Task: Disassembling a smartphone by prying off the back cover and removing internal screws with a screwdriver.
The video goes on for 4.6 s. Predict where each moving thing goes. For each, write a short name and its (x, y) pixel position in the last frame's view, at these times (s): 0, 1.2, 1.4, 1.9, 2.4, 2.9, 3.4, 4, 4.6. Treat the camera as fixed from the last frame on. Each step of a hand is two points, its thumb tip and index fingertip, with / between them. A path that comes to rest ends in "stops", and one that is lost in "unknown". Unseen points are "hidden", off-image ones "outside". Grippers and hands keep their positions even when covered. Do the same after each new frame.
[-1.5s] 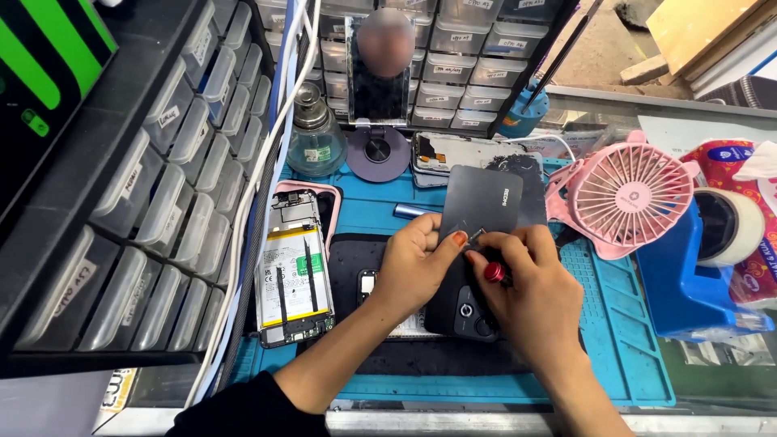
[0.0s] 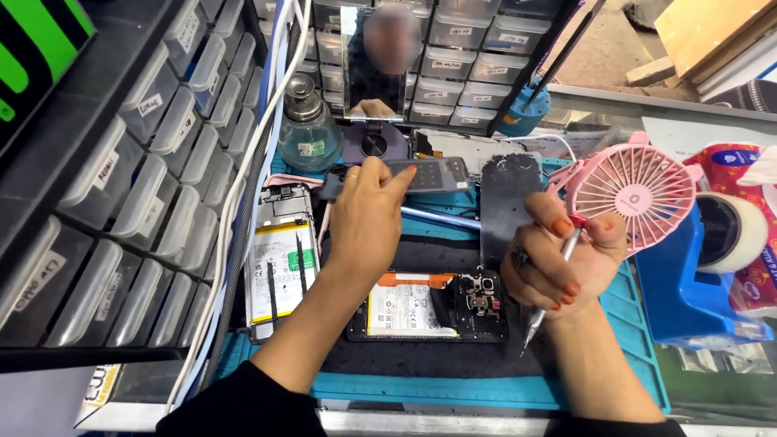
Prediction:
silver screwdriver with red cap: (554, 282) (490, 242) (500, 234) (548, 215) (501, 239) (493, 248) (498, 242) (505, 239) (511, 235)
black phone screen panel: (510, 206) (515, 202) (573, 235) (534, 241) (511, 204) stops
opened black smartphone with orange strip: (427, 307) (427, 307) (438, 306) (417, 291) (415, 292) (414, 292) (412, 294) stops
left hand: (395, 199)/(412, 178) (456, 275)/(440, 242) (459, 362)/(460, 267) (435, 341)/(438, 259) (436, 341)/(435, 259) (437, 341)/(434, 258) (437, 341)/(435, 259) (438, 342)/(436, 260) (445, 275)/(444, 253)
right hand: (603, 227)/(567, 224) (481, 240)/(466, 216) (495, 240)/(495, 222) (557, 188)/(551, 173) (508, 207)/(514, 212) (482, 232)/(488, 234) (498, 236)/(500, 216) (499, 238)/(504, 217) (529, 219)/(532, 200)

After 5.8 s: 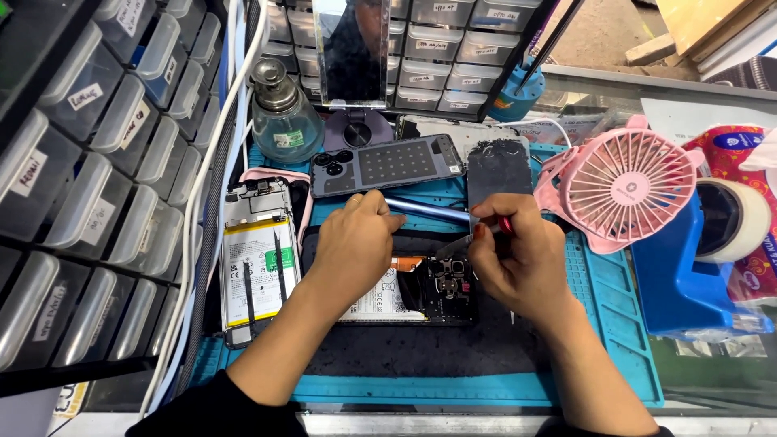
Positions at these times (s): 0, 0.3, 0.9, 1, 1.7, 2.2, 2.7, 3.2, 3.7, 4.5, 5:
silver screwdriver with red cap: (476, 237) (472, 239) (472, 240) (465, 239) (471, 234) (487, 231) (503, 230) (507, 225) (501, 233) (511, 226) (489, 231)
left hand: (383, 234)/(399, 227) (386, 233)/(396, 224) (367, 245)/(390, 244) (364, 247)/(389, 244) (420, 260)/(428, 252) (429, 261)/(425, 252) (387, 228)/(393, 221) (387, 233)/(393, 223) (375, 245)/(386, 238) (426, 250)/(434, 232) (404, 229)/(403, 229)
right hand: (487, 225)/(482, 217) (481, 226)/(475, 216) (468, 243)/(461, 205) (464, 245)/(465, 202) (467, 237)/(467, 213) (511, 205)/(514, 196) (517, 207)/(512, 205) (484, 211)/(496, 198) (512, 238)/(502, 200) (511, 230)/(510, 195) (508, 212)/(511, 202)

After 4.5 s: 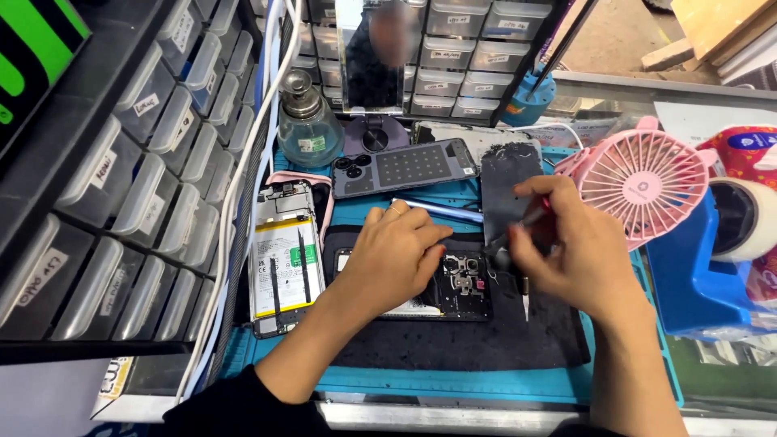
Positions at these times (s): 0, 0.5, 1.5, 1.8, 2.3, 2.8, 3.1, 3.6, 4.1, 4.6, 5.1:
silver screwdriver with red cap: (524, 225) (503, 228) (491, 242) (487, 246) (490, 243) (508, 236) (503, 246) (501, 252) (503, 249) (508, 247) (520, 239)
left hand: (442, 248)/(449, 232) (421, 229)/(419, 229) (416, 234)/(416, 233) (425, 241)/(428, 236) (434, 267)/(435, 264) (437, 259)/(431, 257) (406, 222)/(412, 218) (406, 227)/(410, 223) (420, 230)/(418, 226) (445, 250)/(445, 240) (458, 271)/(455, 261)
right hand: (524, 228)/(523, 194) (520, 210)/(523, 200) (479, 238)/(473, 220) (481, 250)/(475, 220) (488, 242)/(487, 216) (529, 212)/(520, 203) (515, 219)/(504, 214) (511, 229)/(501, 228) (500, 243)/(487, 217) (508, 243)/(503, 214) (535, 217)/(524, 202)

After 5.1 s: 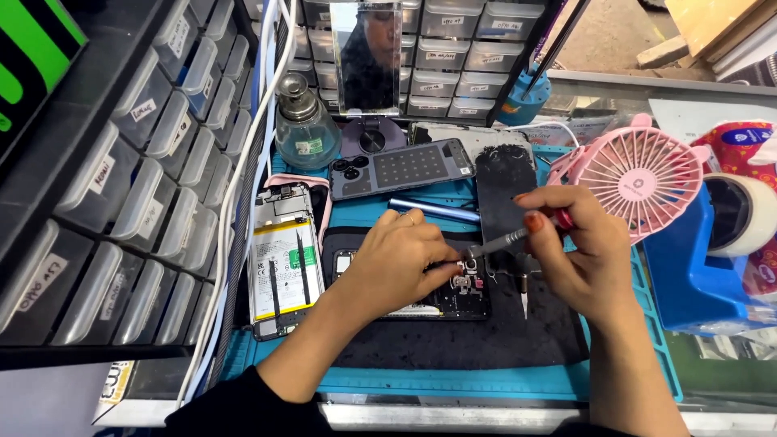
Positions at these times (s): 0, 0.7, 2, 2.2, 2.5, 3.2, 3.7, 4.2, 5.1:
left hand: (456, 270)/(453, 260) (405, 225)/(411, 218) (438, 251)/(436, 241) (438, 252)/(436, 243) (438, 253)/(436, 243) (448, 266)/(451, 249) (453, 263)/(447, 259) (441, 267)/(441, 257) (454, 280)/(452, 261)
right hand: (531, 215)/(520, 201) (527, 224)/(511, 223) (519, 238)/(512, 224) (510, 241)/(515, 223) (523, 241)/(514, 227) (527, 241)/(509, 213) (542, 220)/(537, 205) (522, 231)/(512, 218) (527, 238)/(522, 222)

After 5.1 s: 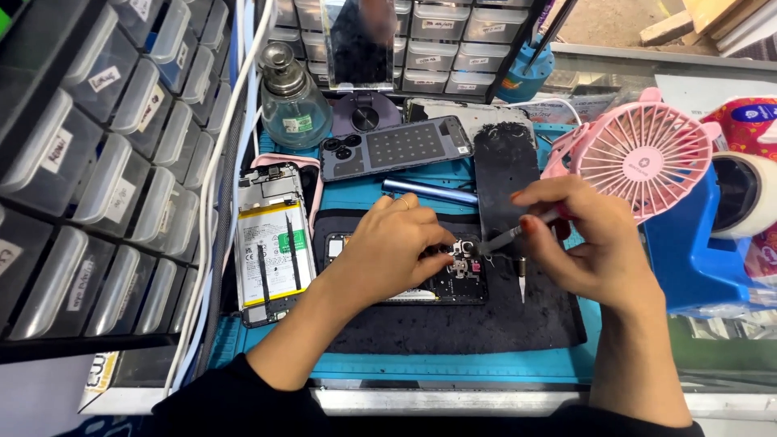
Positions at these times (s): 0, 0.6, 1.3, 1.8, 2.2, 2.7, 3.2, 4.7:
silver screwdriver with red cap: (518, 232) (488, 249) (481, 252) (476, 259) (475, 262) (475, 263) (474, 264) (509, 219)
left hand: (451, 264)/(448, 245) (421, 289)/(425, 227) (422, 294)/(423, 230) (422, 294)/(424, 230) (422, 295)/(424, 230) (423, 294)/(424, 230) (422, 293)/(423, 229) (436, 227)/(426, 239)
right hand: (528, 220)/(523, 203) (494, 238)/(483, 226) (484, 239)/(479, 228) (484, 242)/(474, 236) (486, 245)/(475, 245) (463, 255)/(463, 234) (488, 258)/(460, 236) (527, 219)/(553, 196)

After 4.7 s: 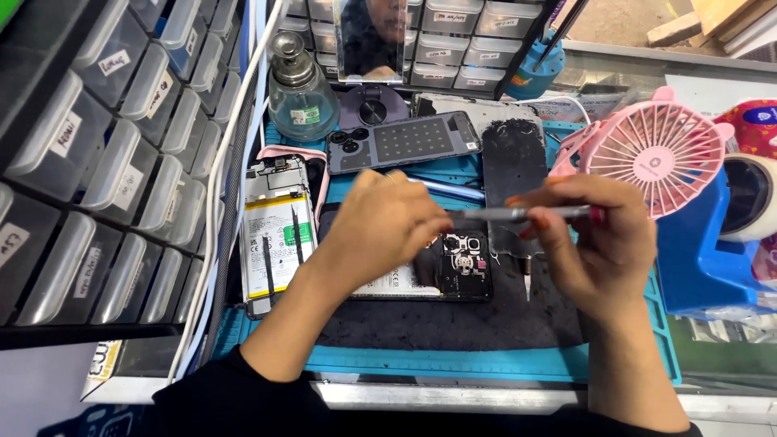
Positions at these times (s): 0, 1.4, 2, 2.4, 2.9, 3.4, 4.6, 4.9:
silver screwdriver with red cap: (522, 215) (539, 205) (511, 200) (528, 191) (544, 193) (541, 230) (515, 249) (505, 257)
left hand: (446, 222)/(435, 234) (409, 178)/(407, 187) (392, 207)/(399, 171) (333, 156)/(331, 168) (297, 160)/(309, 151) (391, 185)/(396, 165) (448, 311)/(459, 221) (448, 311)/(459, 221)
right hand: (540, 216)/(567, 193) (531, 197)/(535, 180) (525, 196)/(538, 179) (557, 188)/(578, 180) (573, 186)/(597, 179) (548, 213)/(557, 202) (493, 245)/(506, 235) (485, 257)/(495, 251)

